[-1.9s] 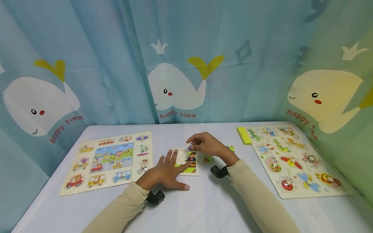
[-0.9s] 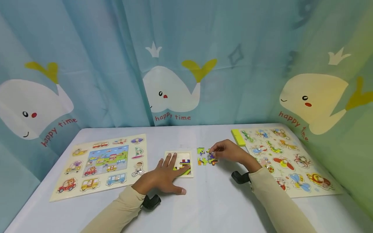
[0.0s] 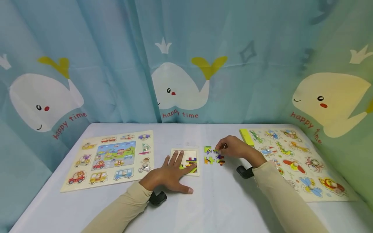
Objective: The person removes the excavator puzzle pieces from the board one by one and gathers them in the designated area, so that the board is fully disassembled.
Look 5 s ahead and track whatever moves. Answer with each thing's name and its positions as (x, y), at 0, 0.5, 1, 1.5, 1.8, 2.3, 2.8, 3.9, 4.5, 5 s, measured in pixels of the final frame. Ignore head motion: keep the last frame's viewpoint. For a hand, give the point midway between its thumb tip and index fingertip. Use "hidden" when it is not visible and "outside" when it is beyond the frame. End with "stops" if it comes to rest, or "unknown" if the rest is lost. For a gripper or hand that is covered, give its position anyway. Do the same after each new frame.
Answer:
purple and red puzzle piece: (192, 161) (192, 161) (192, 161) (192, 162) (191, 161) (191, 161) (198, 156) (231, 157) stops
right hand: (225, 152) (206, 151) (197, 154) (195, 154) (196, 155) (197, 158) (204, 151) (237, 152) (239, 153) (229, 145)

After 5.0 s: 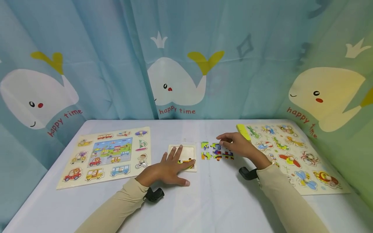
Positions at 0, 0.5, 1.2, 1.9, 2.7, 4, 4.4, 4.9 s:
green and blue corner puzzle piece: hidden (174, 163) (174, 163) (174, 163) (173, 161) (173, 160) (183, 156) (201, 158)
left hand: (199, 172) (193, 174) (189, 176) (188, 176) (188, 176) (188, 176) (188, 176) (192, 176)
right hand: (226, 141) (213, 140) (196, 143) (187, 150) (181, 152) (181, 156) (189, 149) (205, 151)

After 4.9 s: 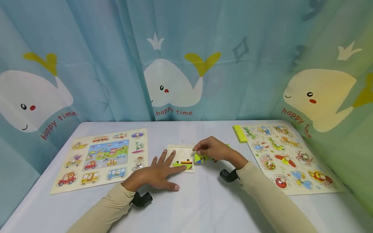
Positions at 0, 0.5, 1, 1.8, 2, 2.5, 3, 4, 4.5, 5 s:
green and blue corner puzzle piece: (199, 159) (204, 166) stops
lime green edge puzzle piece: (179, 164) (179, 164) (179, 164) (179, 164) (179, 164) (179, 164) (179, 164) (179, 163) (181, 161) (196, 156)
right hand: (203, 153) (208, 161) (209, 158) (203, 159) (200, 157) (188, 154) (186, 156) (186, 160) (187, 156) (202, 152)

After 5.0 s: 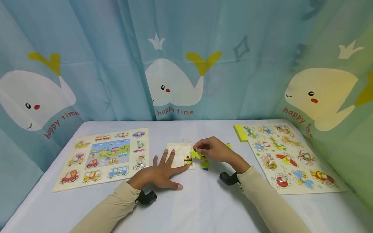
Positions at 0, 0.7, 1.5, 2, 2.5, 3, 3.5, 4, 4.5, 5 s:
lime green edge puzzle piece: (196, 155) (212, 161) (218, 166) stops
right hand: (203, 151) (220, 157) (225, 162) (224, 163) (224, 164) (224, 162) (225, 158) (224, 154) (209, 151) (198, 156)

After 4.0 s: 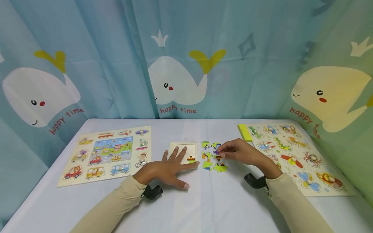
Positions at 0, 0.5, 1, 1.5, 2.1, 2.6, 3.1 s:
green and orange corner puzzle piece: (191, 160) (191, 160) (191, 160) (191, 161) (190, 161) (192, 160) (199, 155)
right hand: (227, 154) (211, 151) (201, 155) (198, 153) (197, 159) (198, 155) (205, 149)

